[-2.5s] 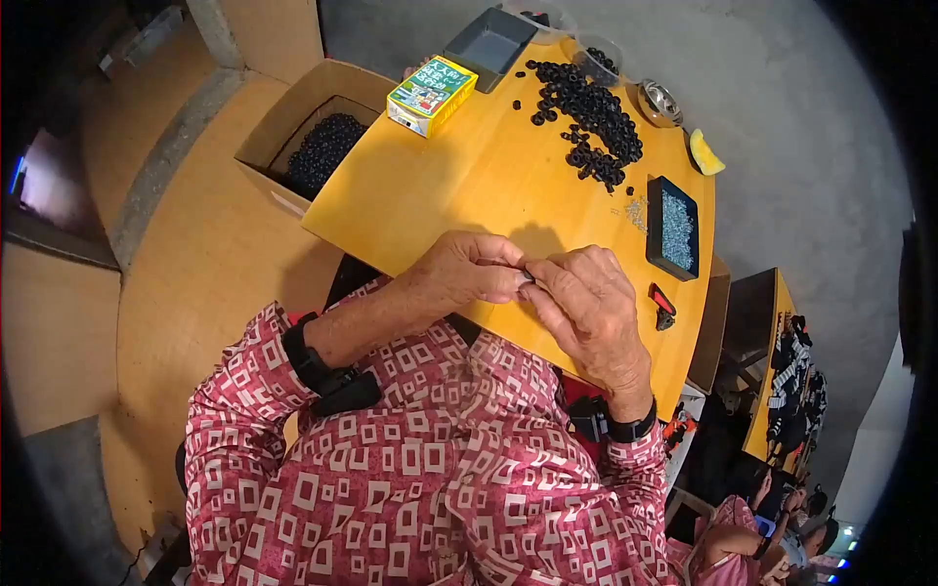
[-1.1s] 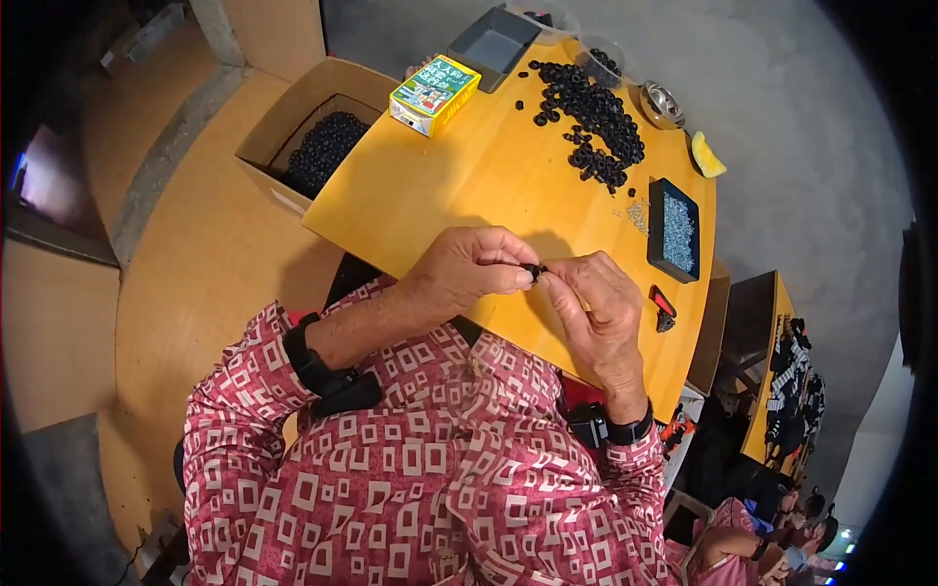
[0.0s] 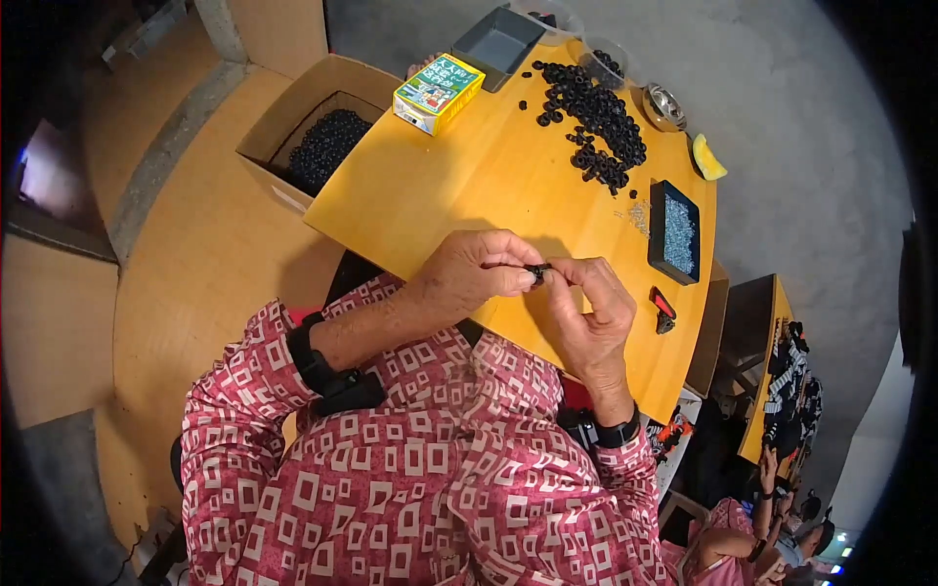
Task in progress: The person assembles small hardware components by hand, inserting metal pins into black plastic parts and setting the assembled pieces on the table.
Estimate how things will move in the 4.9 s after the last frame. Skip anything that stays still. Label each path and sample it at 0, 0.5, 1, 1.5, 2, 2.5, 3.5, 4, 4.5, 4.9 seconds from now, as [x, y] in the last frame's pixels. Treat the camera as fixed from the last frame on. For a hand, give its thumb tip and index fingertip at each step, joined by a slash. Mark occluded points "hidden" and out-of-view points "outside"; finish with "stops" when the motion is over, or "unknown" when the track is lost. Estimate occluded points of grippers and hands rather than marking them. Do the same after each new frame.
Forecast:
right hand: [552, 278]/[556, 268] [555, 279]/[560, 269] [549, 281]/[551, 268] [551, 283]/[556, 269] [548, 282]/[555, 270] [548, 284]/[554, 267] [547, 282]/[552, 265] [534, 287]/[542, 261] [528, 288]/[541, 257] [526, 277]/[547, 246]

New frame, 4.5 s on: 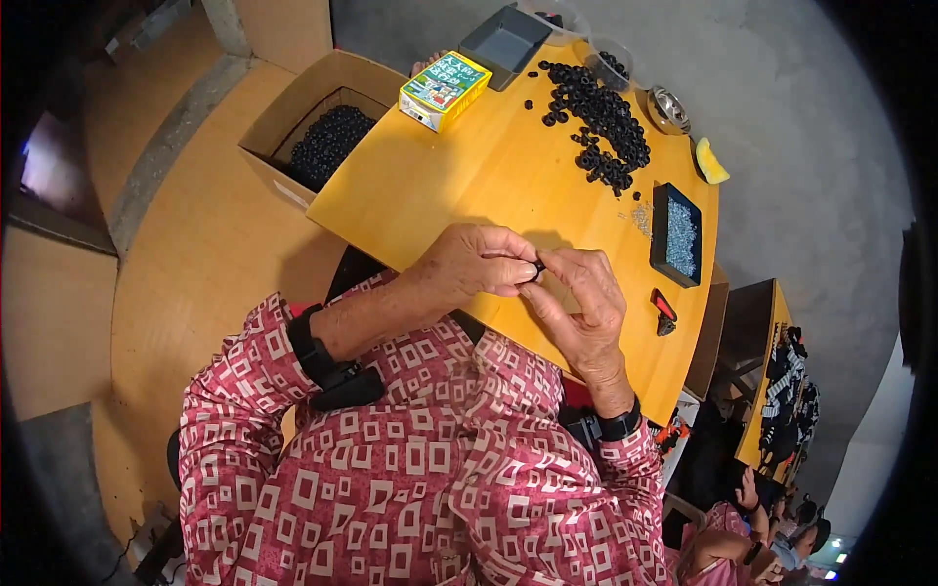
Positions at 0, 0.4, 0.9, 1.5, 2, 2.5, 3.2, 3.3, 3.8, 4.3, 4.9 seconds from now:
left hand: [528, 269]/[534, 261] [529, 262]/[534, 255] [525, 267]/[528, 265] [525, 266]/[529, 253] [525, 265]/[526, 248] [528, 266]/[534, 264] [525, 271]/[524, 273] [525, 270]/[521, 272] [526, 239]/[528, 247] [534, 222]/[534, 209] [511, 251]/[512, 247]
right hand: [531, 286]/[545, 256] [529, 275]/[551, 245] [525, 273]/[545, 255] [524, 271]/[545, 265] [524, 274]/[548, 273] [534, 272]/[563, 278] [521, 274]/[552, 279] [519, 276]/[550, 279] [524, 267]/[549, 265] [510, 256]/[530, 242] [513, 255]/[531, 242]

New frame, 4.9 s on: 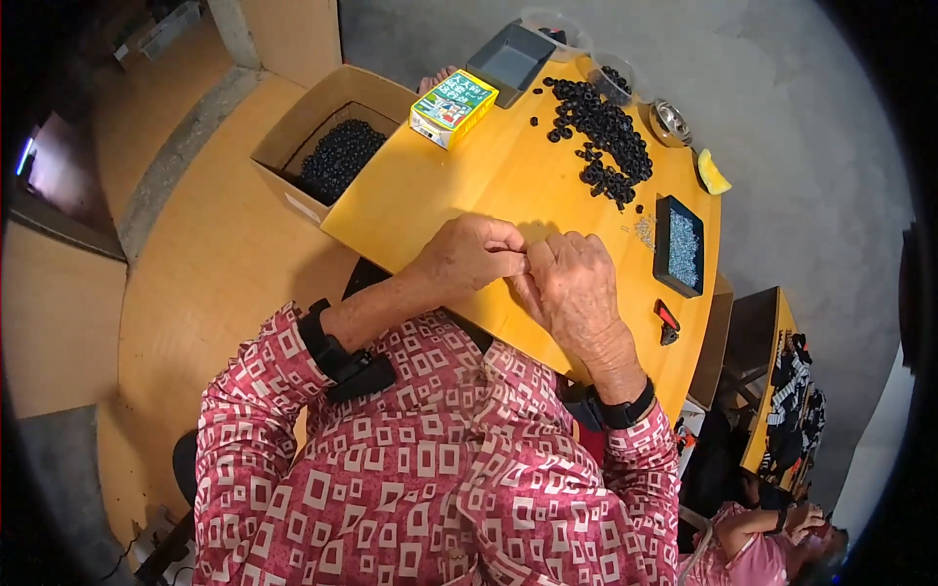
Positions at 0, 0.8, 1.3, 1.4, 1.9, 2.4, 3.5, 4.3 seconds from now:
black plastic cord-lock body: hidden [535, 252] [538, 273] [536, 274] [525, 271] hidden [609, 248] hidden
left hand: [518, 265]/[519, 261] [529, 260]/[530, 260] [528, 270]/[528, 273] [528, 276]/[527, 277] [532, 227]/[531, 235] [539, 196]/[561, 218] [516, 217]/[529, 222] [461, 131]/[468, 109]
right hand: [519, 269]/[537, 256] [520, 271]/[551, 261] [530, 274]/[558, 276] [530, 276]/[556, 278] [514, 270]/[539, 266] [490, 274]/[504, 263] [597, 240]/[618, 266] [544, 260]/[559, 256]

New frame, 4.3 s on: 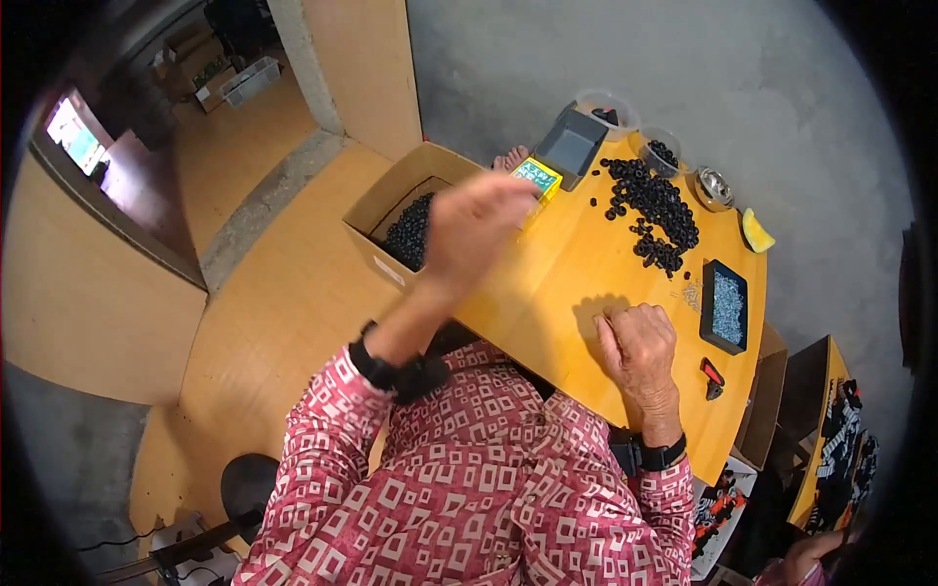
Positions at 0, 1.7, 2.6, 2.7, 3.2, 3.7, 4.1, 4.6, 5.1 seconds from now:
black plastic cord-lock body: hidden [635, 247] [598, 283] [594, 284] [592, 281] [586, 283] [581, 293] [572, 290] [574, 289]
right hand: [600, 322]/[612, 318] [639, 253]/[642, 250] [599, 289]/[604, 284] [597, 291]/[601, 286] [594, 293]/[599, 275] [590, 297]/[594, 274] [580, 304]/[591, 287] [672, 282]/[675, 278] [673, 288]/[671, 287]

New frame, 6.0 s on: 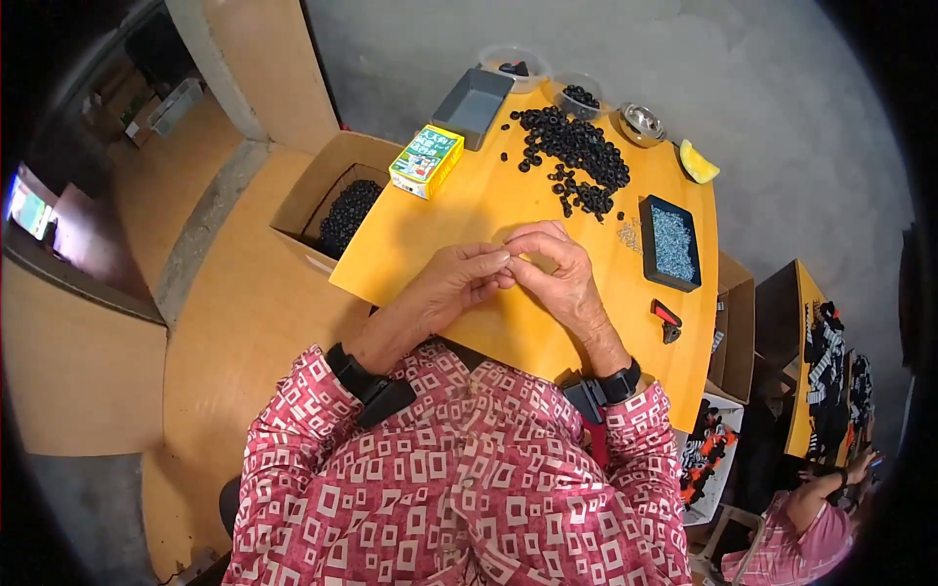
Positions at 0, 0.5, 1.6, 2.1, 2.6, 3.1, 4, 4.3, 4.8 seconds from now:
black plastic cord-lock body: hidden hidden hidden hidden [334, 183] [320, 179] [455, 268] [479, 284] [491, 273]
left hand: [499, 255]/[511, 254] [496, 256]/[500, 254] [492, 252]/[507, 251] [467, 227]/[484, 211] [352, 192]/[364, 153] [328, 187]/[348, 160] [484, 240]/[501, 246] [491, 253]/[505, 264] [506, 268]/[524, 263]
right hand: [512, 264]/[512, 253] [520, 257]/[518, 249] [530, 252]/[526, 246] [529, 255]/[523, 249] [525, 259]/[518, 255] [518, 262]/[513, 257] [518, 255]/[517, 240] [506, 270]/[510, 256] [531, 262]/[530, 248]

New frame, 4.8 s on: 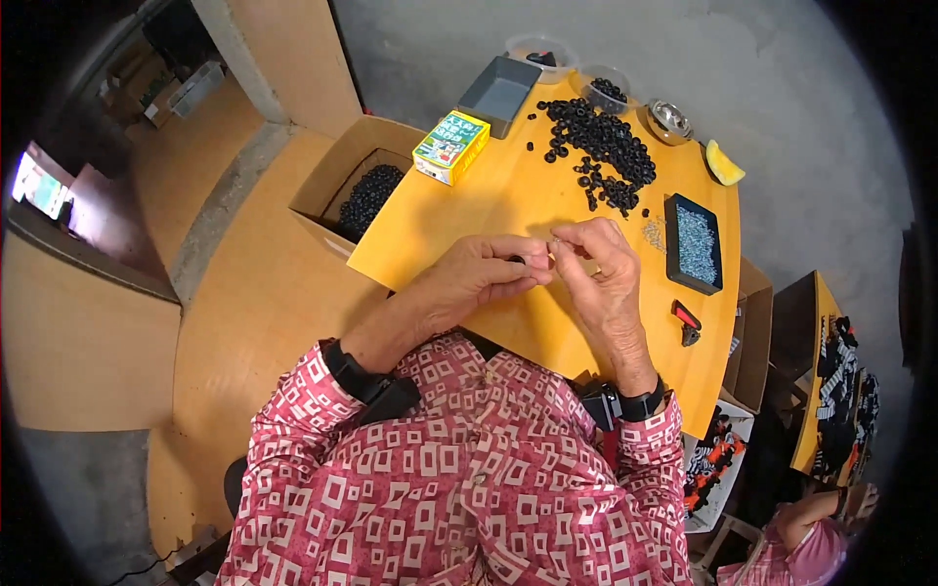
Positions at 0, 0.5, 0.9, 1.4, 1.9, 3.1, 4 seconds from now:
black plastic cord-lock body: [516, 261] [552, 284] [549, 281] [557, 278] [562, 283] [554, 284] [537, 279]
small metal spring: [551, 249] [597, 266] [590, 287] [586, 288] [575, 286] hidden hidden
left hand: [532, 256]/[550, 253] [565, 299]/[579, 282] [559, 304]/[572, 284] [557, 284]/[572, 276] [552, 280]/[563, 273] [550, 287]/[557, 277] [532, 280]/[540, 276]
right hand: [558, 252]/[558, 238] [600, 278]/[604, 262] [592, 298]/[596, 281] [586, 299]/[590, 282] [574, 299]/[578, 279] [562, 300]/[567, 282] [670, 208]/[673, 197]

